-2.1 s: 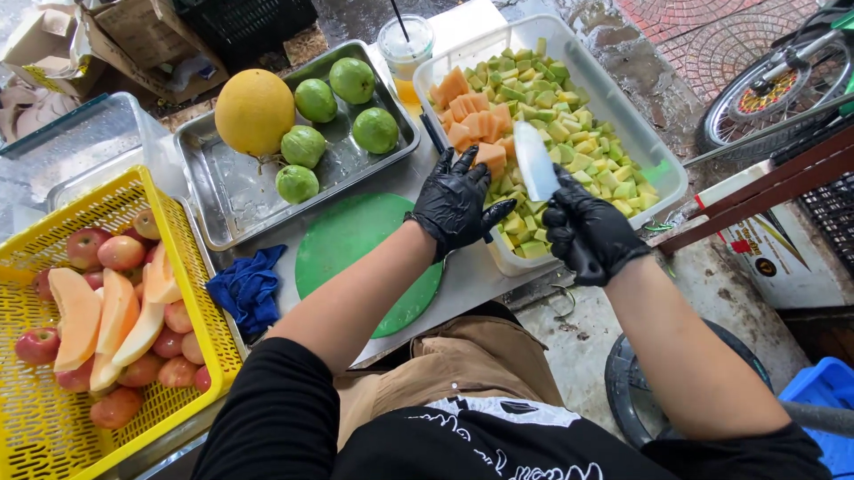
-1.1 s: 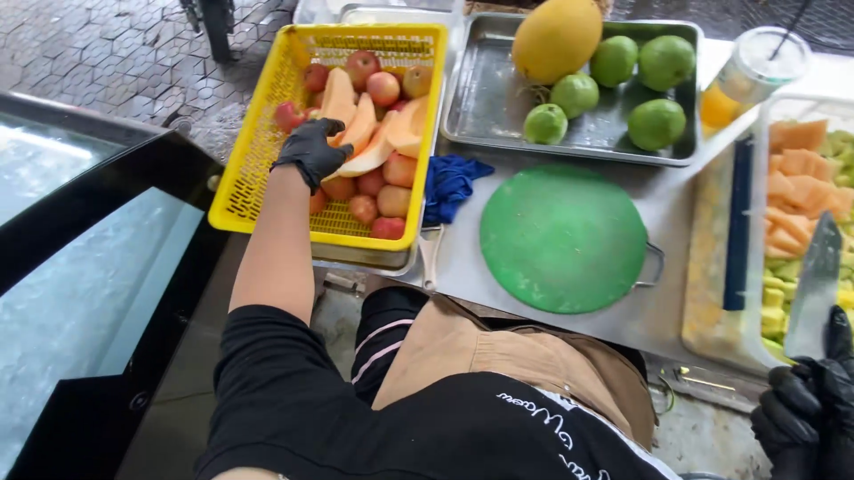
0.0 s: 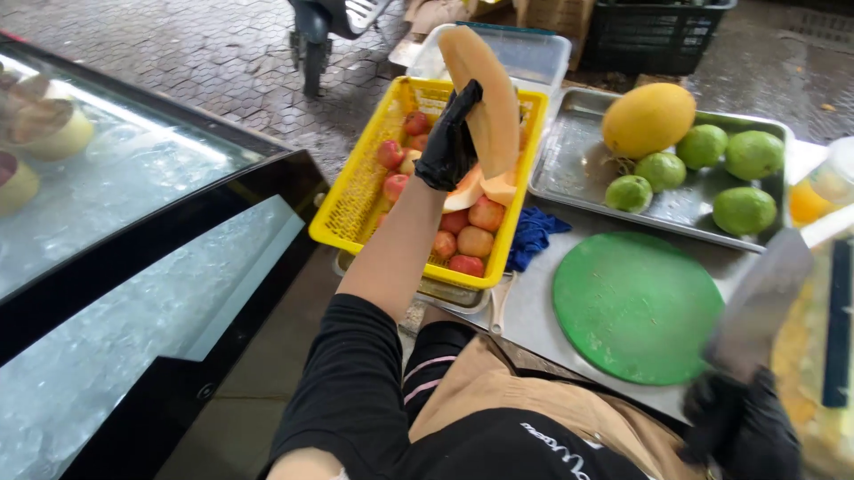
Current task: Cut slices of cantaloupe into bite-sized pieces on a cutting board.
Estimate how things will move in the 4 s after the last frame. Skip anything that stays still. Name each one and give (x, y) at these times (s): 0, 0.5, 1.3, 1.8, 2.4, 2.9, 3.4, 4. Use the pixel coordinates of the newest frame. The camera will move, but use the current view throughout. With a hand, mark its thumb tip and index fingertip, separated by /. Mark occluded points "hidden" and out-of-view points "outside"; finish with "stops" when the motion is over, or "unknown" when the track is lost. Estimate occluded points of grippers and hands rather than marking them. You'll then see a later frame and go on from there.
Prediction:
kitchen knife: (758, 313) (647, 306) (641, 327) (643, 285) (645, 246) (659, 249) (687, 300) hidden
orange cantaloupe slice: (486, 100) (645, 189) (655, 250) (680, 275) (649, 285) (654, 286) (633, 248) (600, 242)
left hand: (476, 91)/(488, 80) (639, 161)/(631, 144) (638, 173)/(657, 159) (705, 281)/(722, 273) (649, 312)/(663, 300) (646, 320)/(649, 313) (616, 281)/(604, 241) (620, 301)/(628, 282)
right hand: (770, 373)/(713, 395) (656, 363)/(654, 316) (641, 354)/(669, 304) (653, 313)/(674, 286) (676, 317)/(694, 273) (687, 317)/(716, 278) (680, 340)/(721, 310) (668, 371)/(688, 353)

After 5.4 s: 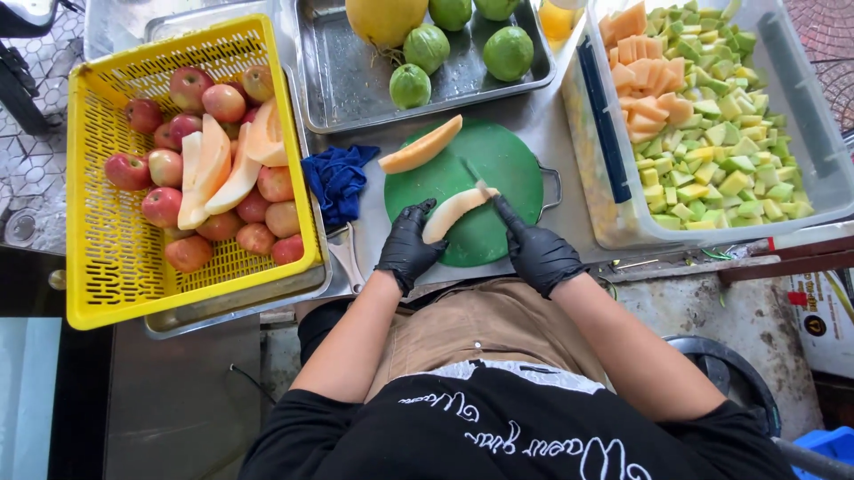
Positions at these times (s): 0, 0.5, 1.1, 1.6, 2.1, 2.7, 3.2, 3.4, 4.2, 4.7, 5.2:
kitchen knife: (478, 180) (471, 186) (464, 210) (447, 213) (444, 217) (435, 224) (428, 217) (428, 235) (493, 249) (466, 239) (727, 212)
pale cantaloupe strip: (455, 209) (454, 208) (455, 211) (453, 210) (456, 208) (453, 205) (455, 204) (454, 204) (465, 199) (464, 195) (685, 112)
left hand: (445, 239)/(434, 198) (440, 241)/(431, 204) (436, 255)/(421, 214) (431, 256)/(422, 221) (430, 254)/(417, 231) (427, 251)/(413, 242) (426, 249)/(410, 241) (426, 248)/(411, 238) (464, 216)/(453, 185) (458, 195)/(447, 176) (721, 124)/(737, 99)
right hand: (516, 238)/(498, 194) (508, 242)/(486, 197) (502, 252)/(475, 209) (486, 249)/(462, 208) (485, 256)/(455, 215) (480, 265)/(451, 227) (478, 269)/(448, 225) (479, 277)/(451, 237) (519, 271)/(508, 243) (482, 251)/(472, 219) (711, 261)/(735, 220)

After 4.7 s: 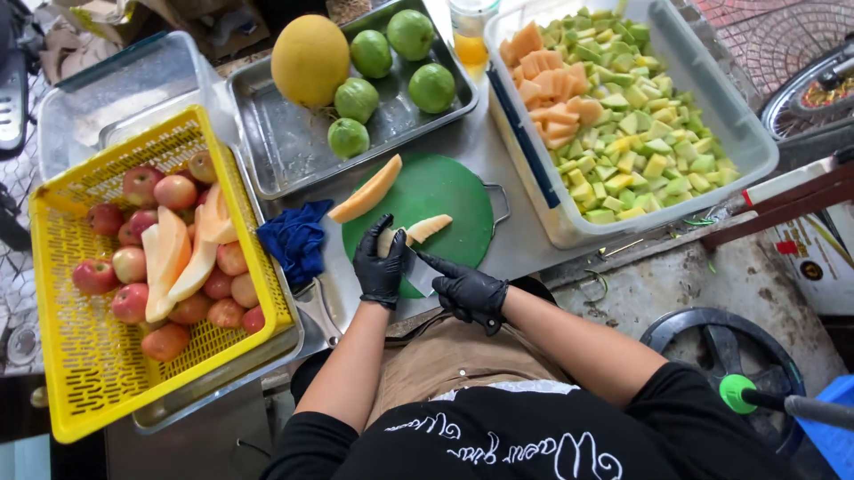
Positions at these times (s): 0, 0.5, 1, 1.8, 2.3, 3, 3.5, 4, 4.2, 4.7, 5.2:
kitchen knife: (420, 275) (638, 209) (697, 202) (571, 247) (465, 246) (471, 221) (687, 201) (623, 194) (637, 200) (629, 183) (628, 216)
orange cantaloupe slice: (368, 191) (368, 191) (368, 191) (368, 191) (368, 191) (368, 191) (368, 191) (368, 191) (368, 191) (368, 191) (384, 205)
pale cantaloupe strip: (415, 232) (589, 121) (592, 123) stops
left hand: (403, 235)/(390, 220) (619, 128)/(627, 104) (629, 190)/(627, 131) (500, 129)/(498, 89) (448, 233)/(433, 194) (472, 182)/(462, 162) (620, 154)/(635, 132) (580, 164)/(581, 148) (579, 171)/(572, 157) (579, 144)/(576, 134) (441, 137)/(429, 122)
right hand: (437, 284)/(424, 254) (633, 258)/(649, 214) (687, 263)/(720, 219) (618, 297)/(614, 247) (480, 267)/(477, 235) (475, 243)/(481, 204) (671, 250)/(701, 212) (651, 234)/(647, 194) (657, 236)/(651, 201) (647, 227)/(634, 193) (653, 267)/(645, 222)

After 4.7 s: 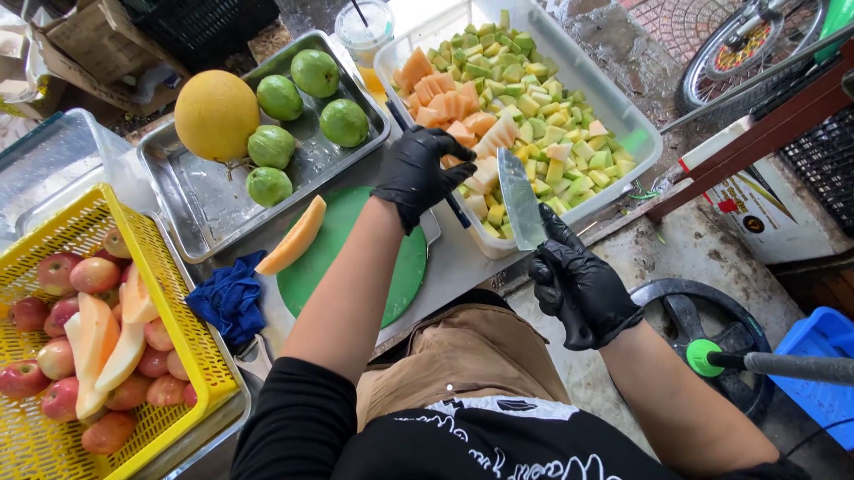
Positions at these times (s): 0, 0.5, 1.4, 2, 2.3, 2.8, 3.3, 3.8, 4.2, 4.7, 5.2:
kitchen knife: (522, 207) (521, 245) (350, 272) (326, 268) (331, 287) (319, 285) (318, 304) (315, 312) (310, 318) (299, 328) (307, 337)
orange cantaloupe slice: (295, 237) (312, 252) (345, 279) (331, 292) (330, 294) (329, 296) (328, 292) (333, 290) stops
left hand: (468, 174)/(463, 163) (336, 187)/(322, 174) (333, 312)/(322, 272) (324, 327)/(299, 301) (322, 329)/(299, 305) (323, 336)/(299, 309) (325, 348)/(301, 322) (325, 350)/(303, 328) (324, 350)/(303, 334) (320, 350)/(302, 336) (319, 349)/(297, 344)
right hand: (545, 250)/(531, 214) (550, 297)/(541, 246) (391, 306)/(366, 271) (381, 313)/(347, 280) (378, 316)/(344, 282) (371, 323)/(337, 291) (366, 331)/(330, 300) (362, 336)/(326, 306) (359, 342)/(323, 313) (351, 351)/(313, 321) (362, 360)/(325, 332)

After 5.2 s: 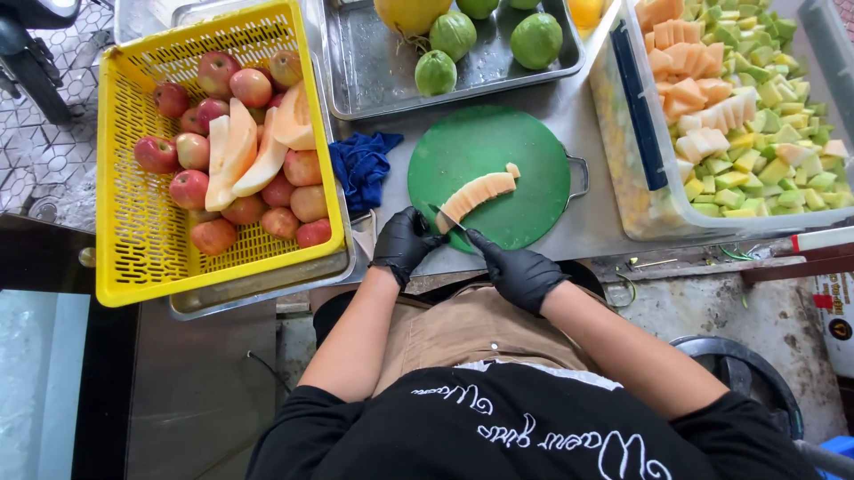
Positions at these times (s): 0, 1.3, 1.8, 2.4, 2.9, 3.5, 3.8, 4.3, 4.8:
kitchen knife: (451, 220) (579, 213) outside (592, 236) (517, 219) (744, 225) (790, 252) (783, 212) (613, 232)
orange cantaloupe slice: (471, 195) (558, 144) (533, 175) (524, 171) (511, 172) (783, 124) (781, 134) (755, 133) (755, 133)
left hand: (444, 239)/(424, 226) (603, 144)/(605, 124) (750, 194)/(774, 136) (516, 166)/(514, 122) (516, 180)/(511, 155) (811, 143)/(827, 120) (791, 149)/(828, 95) (763, 160)/(783, 116) (515, 141)/(516, 120)
right hand: (493, 264)/(471, 223) (594, 239)/(590, 196) (835, 342)/outside (620, 270)/(608, 232) (535, 235)/(525, 206) (757, 274)/(760, 231) (784, 306)/(804, 265) (820, 259)/(801, 227) (637, 268)/(629, 230)

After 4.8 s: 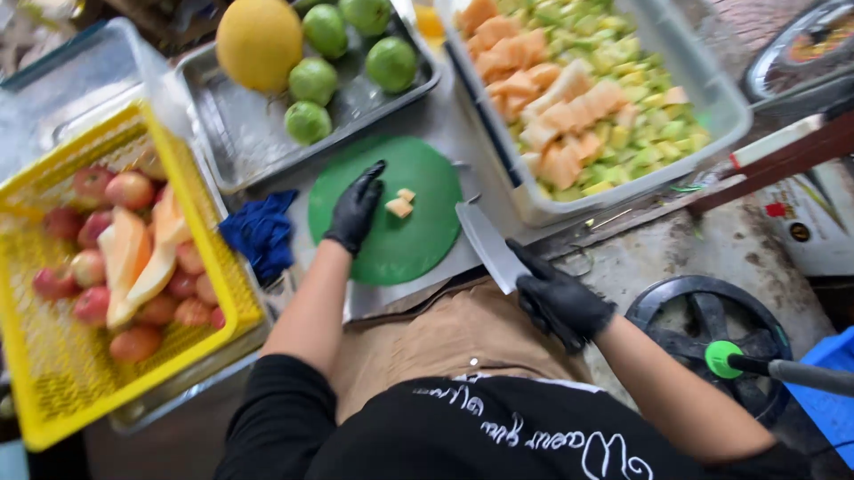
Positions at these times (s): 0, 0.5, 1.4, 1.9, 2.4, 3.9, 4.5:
kitchen knife: (491, 249) (427, 225) (615, 164) (631, 169) (610, 208) (410, 235) (407, 264)
long orange cantaloupe wedge: (129, 249) (129, 249) (129, 249) (129, 249) (129, 249) (121, 214) (306, 178)
left hand: (384, 185)/(384, 163) (418, 188)/(415, 170) (550, 171)/(533, 112) (599, 166)/(585, 92) (332, 138)/(291, 84) (191, 131)/(196, 87) (251, 157)/(294, 108)
right hand: (519, 280)/(508, 242) (438, 251)/(439, 214) (614, 229)/(642, 176) (622, 237)/(655, 179) (618, 231)/(609, 247) (446, 287)/(429, 276) (436, 330)/(422, 270)

